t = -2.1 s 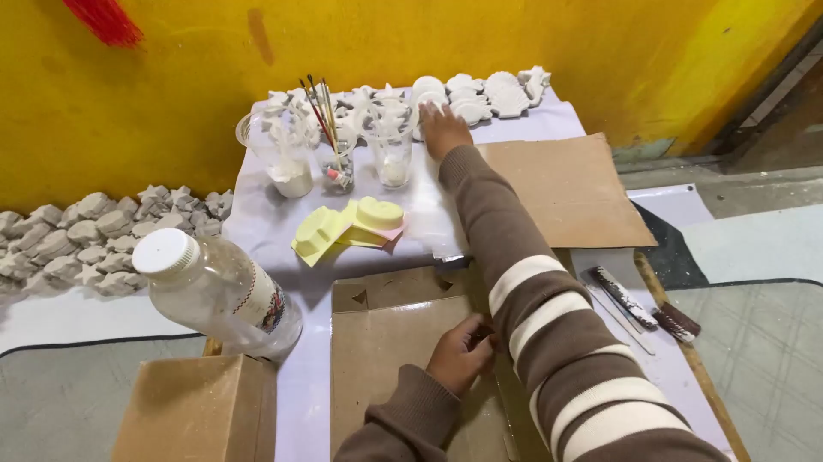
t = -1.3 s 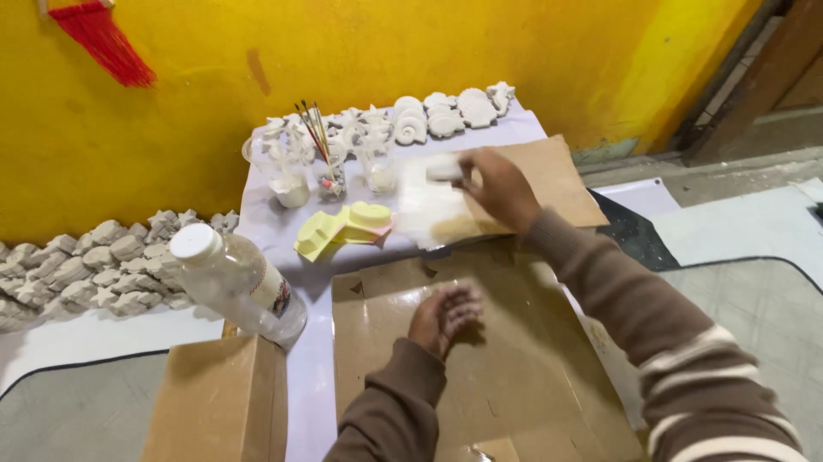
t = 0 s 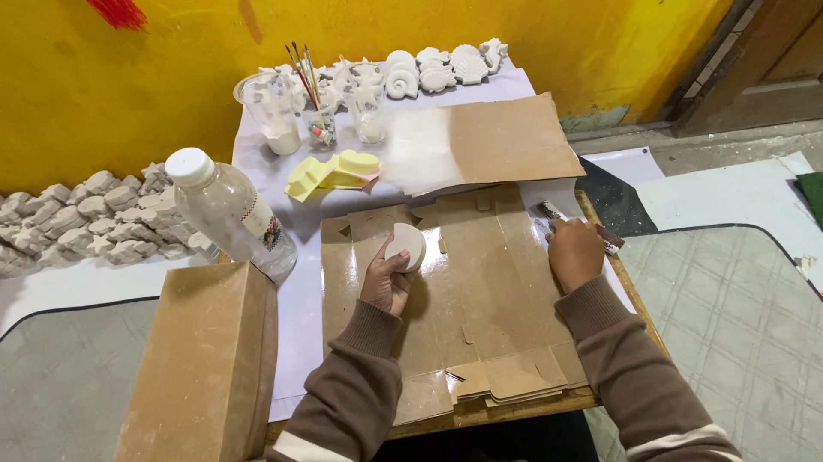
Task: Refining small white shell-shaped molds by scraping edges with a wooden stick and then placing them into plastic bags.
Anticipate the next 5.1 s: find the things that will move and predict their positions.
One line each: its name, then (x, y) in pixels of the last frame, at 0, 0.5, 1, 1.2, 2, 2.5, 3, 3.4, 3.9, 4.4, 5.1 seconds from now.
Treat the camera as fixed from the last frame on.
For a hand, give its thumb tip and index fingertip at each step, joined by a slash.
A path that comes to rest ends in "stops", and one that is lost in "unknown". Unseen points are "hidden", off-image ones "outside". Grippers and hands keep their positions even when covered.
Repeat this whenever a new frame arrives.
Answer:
white plaster shell mold: (405, 246) (416, 254) (442, 274) (446, 279) (437, 267) (433, 262) (430, 262) (427, 254) stops
flat wooden stick: hidden (549, 221) (473, 251) (468, 258) (461, 261) (461, 257) (462, 257) (458, 262) (457, 261) (455, 264) (443, 281)
left hand: (407, 254)/(397, 234) (423, 261)/(408, 236) (446, 287)/(436, 254) (451, 292)/(443, 259) (444, 281)/(435, 250) (440, 278)/(426, 244) (438, 277)/(422, 247) (435, 276)/(416, 237) (427, 271)/(412, 233) (418, 262)/(408, 232) (412, 259)/(403, 231)
right hand: (550, 236)/(553, 228) (562, 214)/(554, 215) (487, 261)/(482, 255) (482, 265)/(478, 258) (478, 266)/(477, 263) (478, 266)/(476, 262) (476, 265)/(476, 263) (472, 272)/(474, 271) (464, 277)/(470, 276) (462, 281)/(466, 274) (455, 296)/(458, 287)

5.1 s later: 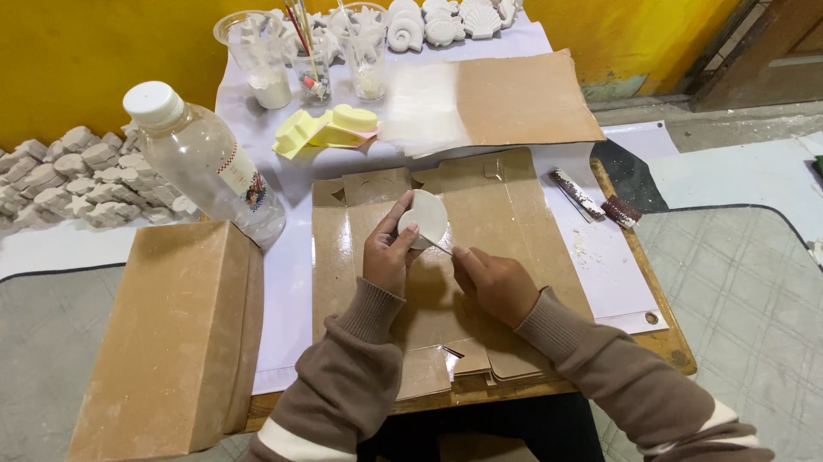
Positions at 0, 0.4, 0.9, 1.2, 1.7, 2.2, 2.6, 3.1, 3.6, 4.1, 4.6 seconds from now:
white plaster shell mold: (423, 219) (427, 225) (428, 227) (433, 236) (436, 238) (455, 243) (423, 228) (414, 228) (434, 232) stops
flat wooden stick: (444, 250) (459, 229) (459, 233) (463, 229) (484, 205) (482, 209) (487, 200) (465, 221) (457, 221) (450, 232) (458, 229)
left hand: (411, 225)/(402, 194) (418, 230)/(413, 199) (418, 232)/(415, 202) (423, 241)/(425, 211) (425, 242)/(427, 210) (462, 245)/(450, 230) (418, 221)/(413, 214) (418, 232)/(388, 217) (440, 245)/(421, 205) (436, 246)/(417, 203) (439, 249)/(428, 208)
right hand: (456, 267)/(459, 258) (468, 244)/(476, 241) (471, 245)/(474, 240) (479, 237)/(477, 232) (497, 222)/(490, 216) (472, 223)/(466, 231) (495, 215)/(479, 215) (479, 230)/(474, 222) (477, 230)/(465, 220) (472, 235)/(465, 229) (485, 231)/(467, 225)

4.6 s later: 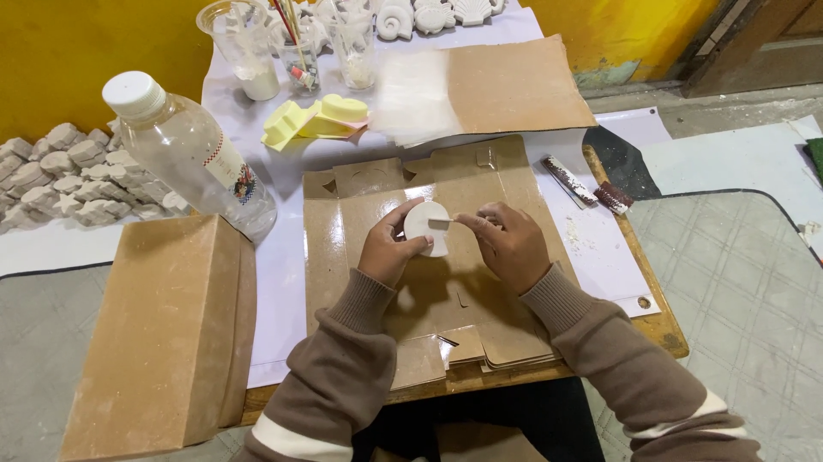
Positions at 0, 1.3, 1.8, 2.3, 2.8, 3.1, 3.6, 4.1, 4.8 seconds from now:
white plaster shell mold: (427, 227) (432, 230) (429, 231) (432, 231) (437, 231) (426, 220) (427, 219) (428, 218) (416, 211)
left hand: (432, 241)/(420, 200) (436, 242)/(426, 199) (429, 245)/(420, 200) (433, 247)/(428, 201) (436, 248)/(431, 204) (427, 235)/(411, 195) (427, 235)/(415, 189) (423, 229)/(414, 189) (408, 218)/(399, 184)

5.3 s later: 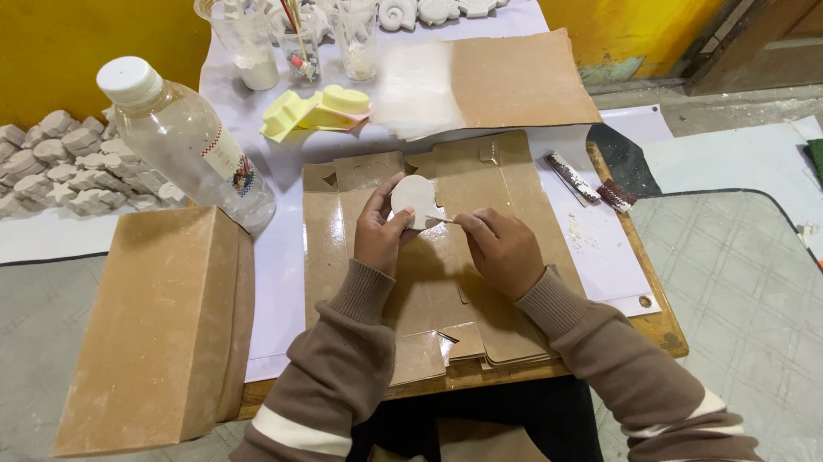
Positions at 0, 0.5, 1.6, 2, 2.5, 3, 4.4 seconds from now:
white plaster shell mold: (415, 201) (415, 204) (412, 212) (412, 211) (414, 212) (417, 216) (430, 216)
left hand: (411, 210)/(400, 177) (413, 211)/(397, 177) (407, 213)/(385, 197) (402, 208)/(382, 199) (396, 210)/(383, 200) (404, 212)/(393, 201) (426, 223)/(413, 192)
right hand: (466, 226)/(457, 217) (462, 231)/(454, 219) (453, 245)/(446, 228) (450, 245)/(445, 228) (453, 238)/(448, 228) (461, 231)/(456, 222) (470, 218)/(465, 211)

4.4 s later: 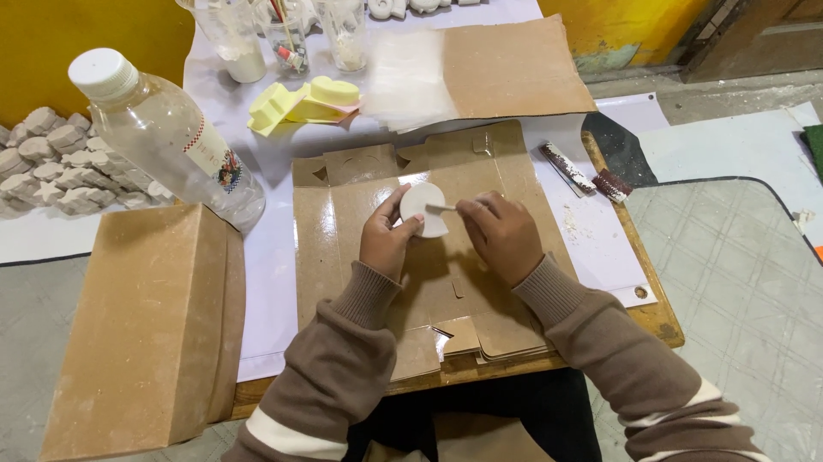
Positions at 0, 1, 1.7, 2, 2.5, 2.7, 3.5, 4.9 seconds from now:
white plaster shell mold: (423, 210) (423, 215) (427, 221) (427, 222) (429, 226) (410, 211) (415, 206) (425, 219)
left hand: (419, 218)/(405, 186) (414, 215)/(411, 189) (419, 218)/(422, 193) (418, 218)/(422, 192) (424, 223)/(428, 197) (400, 206)/(399, 187) (416, 210)/(400, 181) (431, 227)/(415, 195)

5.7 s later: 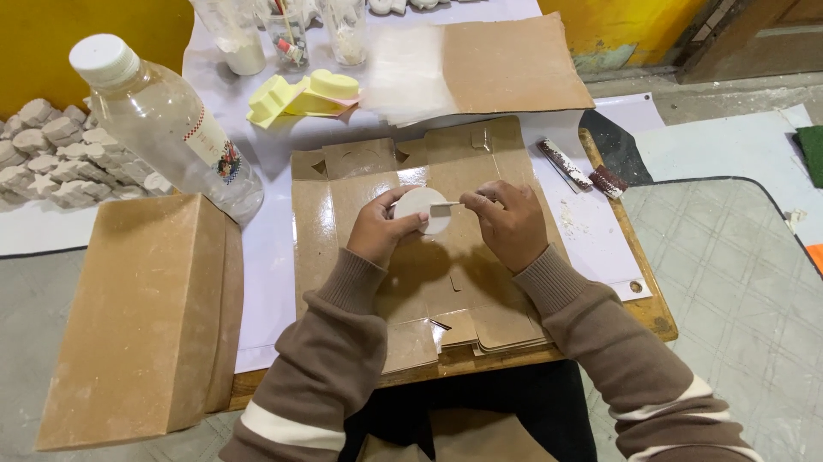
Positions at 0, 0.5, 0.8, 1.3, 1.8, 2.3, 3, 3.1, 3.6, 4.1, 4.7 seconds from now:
white plaster shell mold: (422, 210) (397, 191) (399, 202) (416, 209) (430, 222) (422, 218) (436, 234) (433, 228) (419, 214) (408, 205) (424, 218)
left hand: (430, 217)/(416, 187) (396, 192)/(389, 185) (399, 196)/(389, 192) (424, 216)/(403, 191) (436, 230)/(419, 199) (424, 225)/(414, 194) (433, 240)/(432, 197) (429, 234)/(428, 191) (419, 220)/(402, 197) (417, 214)/(400, 192) (432, 235)/(422, 199)

